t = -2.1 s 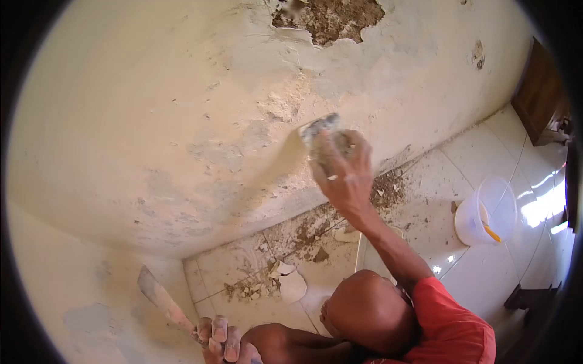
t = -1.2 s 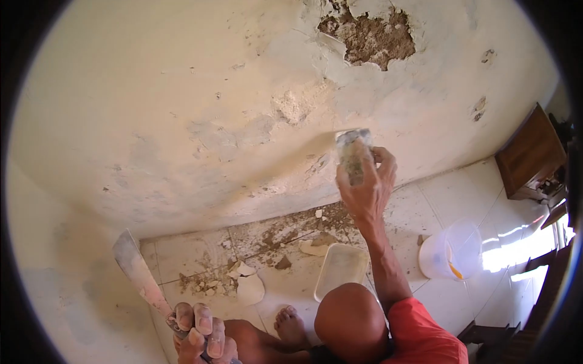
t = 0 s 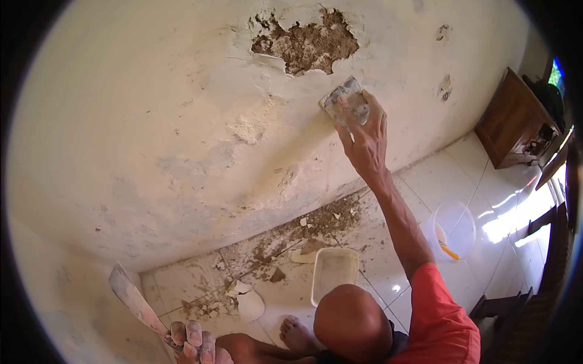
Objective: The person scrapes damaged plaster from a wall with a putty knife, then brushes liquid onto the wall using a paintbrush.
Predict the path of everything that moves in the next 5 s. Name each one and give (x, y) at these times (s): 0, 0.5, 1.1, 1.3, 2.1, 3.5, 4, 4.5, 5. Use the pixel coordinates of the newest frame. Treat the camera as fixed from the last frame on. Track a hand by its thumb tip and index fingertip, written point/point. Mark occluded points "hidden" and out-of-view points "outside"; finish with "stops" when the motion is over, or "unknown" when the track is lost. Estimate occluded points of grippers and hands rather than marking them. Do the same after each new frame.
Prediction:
flat rectangular metal scraper plate: (347, 104) (357, 105) (340, 103) (346, 132) (354, 118) (377, 263) (353, 273) (379, 248) (324, 257)
putty knife with dark handle: (157, 326) (158, 331) (158, 331) (156, 339) (162, 341) (211, 280) (309, 294) (299, 291) (319, 295)
left hand: (186, 345)/(182, 334) (183, 349)/(182, 346) (183, 350)/(179, 346) (185, 363)/(176, 354) outside/(182, 358) (223, 291)/(230, 286) (312, 305)/(314, 302) (303, 297)/(304, 293) (314, 281)/(312, 277)
right hand: (342, 126)/(342, 100) (335, 120)/(360, 94) (331, 125)/(344, 96) (337, 148)/(344, 124) (336, 135)/(353, 106) (385, 269)/(374, 263) (365, 275)/(357, 272) (388, 256)/(384, 249) (332, 264)/(332, 263)

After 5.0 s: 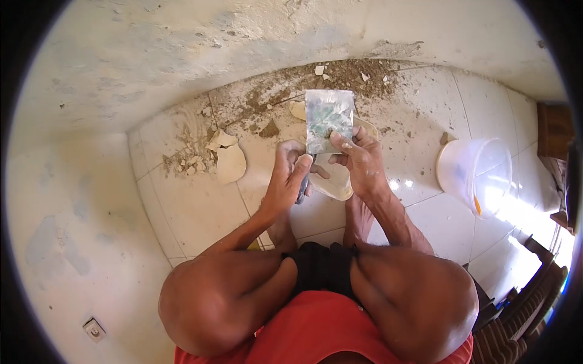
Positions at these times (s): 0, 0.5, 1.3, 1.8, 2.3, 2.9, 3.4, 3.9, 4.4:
flat rectangular metal scraper plate: (329, 121) (333, 134) (287, 105) (286, 105) (283, 104) (288, 110) (282, 106) (289, 105) (280, 108)
putty knife with dark handle: (306, 175) (306, 186) (289, 164) (296, 160) (299, 155) (320, 134) (307, 150) (292, 156) (311, 134)
left hand: (304, 152)/(305, 145) (311, 157)/(321, 155) (288, 136)/(289, 129) (281, 139)/(281, 121) (279, 137)/(281, 121) (282, 138)/(282, 121) (275, 133)/(277, 117) (282, 138)/(279, 122) (277, 134)/(282, 119)
right hand: (337, 135)/(338, 134) (323, 154)/(312, 149) (288, 150)/(286, 171) (299, 146)/(294, 166) (299, 142)/(294, 161) (321, 119)/(311, 138) (316, 131)/(307, 151) (293, 143)/(287, 161) (314, 121)/(307, 139)

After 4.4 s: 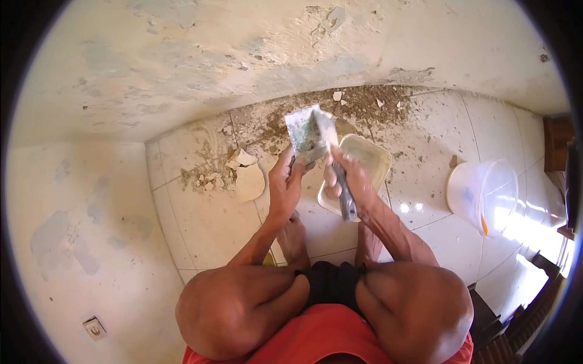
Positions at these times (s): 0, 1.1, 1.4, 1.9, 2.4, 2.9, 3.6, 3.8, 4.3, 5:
flat rectangular metal scraper plate: (306, 134) (307, 143) (304, 132) (307, 129) (306, 142) (306, 139) (309, 141) (307, 141) (305, 136) (313, 164)
putty knife with dark handle: (334, 159) (363, 140) (335, 174) (317, 169) (326, 161) (345, 151) (338, 160) (381, 129) (361, 147) (364, 152)
left hand: (302, 158)/(307, 144) (305, 158)/(306, 151) (307, 154)/(308, 141) (301, 155)/(303, 149) (305, 158)/(307, 155) (306, 157)/(309, 149) (307, 160)/(309, 150) (296, 154)/(296, 145) (289, 153)/(291, 147) (295, 154)/(299, 139)
right hand: (337, 148)/(330, 163) (366, 131)/(352, 143) (339, 163)/(332, 181) (318, 154)/(312, 172) (328, 145)/(321, 164) (345, 139)/(336, 154) (340, 147)/(333, 163) (381, 126)/(373, 142) (363, 165)/(357, 141) (367, 162)/(355, 144)

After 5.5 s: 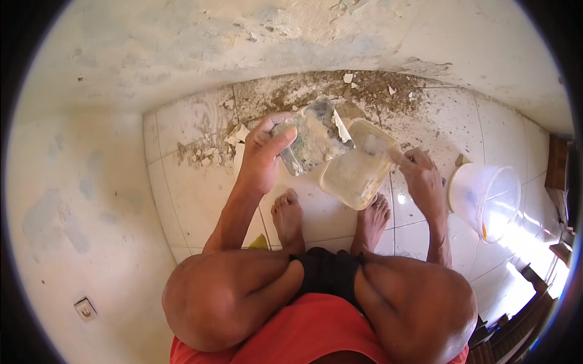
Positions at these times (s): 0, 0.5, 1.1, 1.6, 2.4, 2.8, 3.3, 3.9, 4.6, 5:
flat rectangular metal scraper plate: (313, 137) (367, 132) (523, 61) hidden outside hidden outside (520, 46) (498, 17) (438, 108)
putty knife with dark handle: (396, 157) (381, 165) (365, 172) stops
left hand: (292, 134)/(293, 117) (352, 128)/(353, 113) (455, 93)/(432, 76) (257, 248)/(259, 198) (249, 237)/(260, 212) (245, 234)/(258, 206) (226, 220)/(235, 196) (220, 219)/(222, 190) (247, 237)/(245, 205) (271, 254)/(268, 222)
right hand: (404, 170)/(392, 153) (398, 161)/(377, 144) (503, 78)/(529, 51) unknown

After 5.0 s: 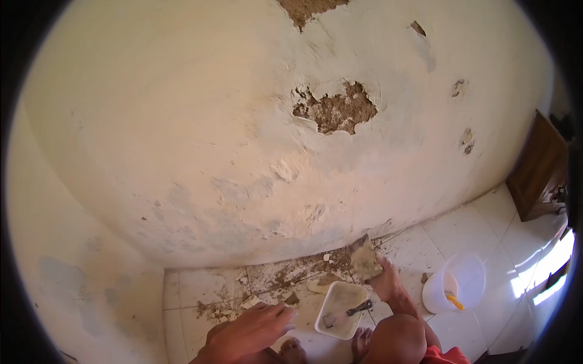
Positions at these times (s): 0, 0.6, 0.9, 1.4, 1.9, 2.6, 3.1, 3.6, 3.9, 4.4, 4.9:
flat rectangular metal scraper plate: (365, 258) (375, 229) (406, 129) (398, 66) (472, 271) (454, 280) (452, 143) (348, 46) (386, 64) (331, 43) (403, 89)
left hand: (290, 330)/(289, 317) (302, 335)/(303, 322) (298, 330)/(300, 315) (278, 326)/(281, 314) (288, 318)/(293, 306) (298, 318)/(296, 304) (303, 337)/(305, 318) (288, 333)/(289, 310) (291, 332)/(291, 310) unknown
right hand: (381, 255)/(361, 255) (380, 239)/(375, 226) (399, 140)/(397, 122) (398, 67)/(384, 43) (473, 269)/(476, 269) (458, 280)/(461, 277) (457, 154)/(459, 135) (371, 69)/(346, 49) (407, 85)/(384, 64) (361, 60)/(329, 47) (420, 101)/(397, 80)

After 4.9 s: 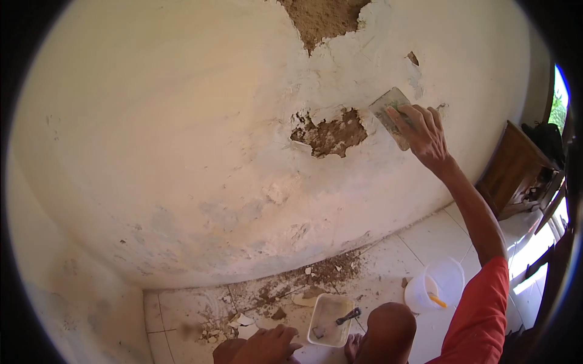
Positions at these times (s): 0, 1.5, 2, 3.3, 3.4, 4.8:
flat rectangular metal scraper plate: (394, 116) (342, 241) (344, 251) (352, 269) (353, 269) (355, 293)
translucent white plastic bucket: (435, 286) (437, 284) (408, 283) (401, 286) stops
yellow-handled paintbrush: (436, 299) (436, 299) (436, 299) (400, 280) (401, 280) (376, 107)
left hand: (294, 351)/(292, 335) (342, 266)/(343, 268) (335, 274)/(335, 278) (330, 282)/(324, 290) (332, 282)/(325, 290) (327, 308)/(325, 313)
right hand: (407, 126)/(391, 108) (457, 288)/(465, 281) (429, 288)/(435, 276) (393, 283)/(397, 279) (396, 279)/(400, 277) (375, 113)/(370, 99)

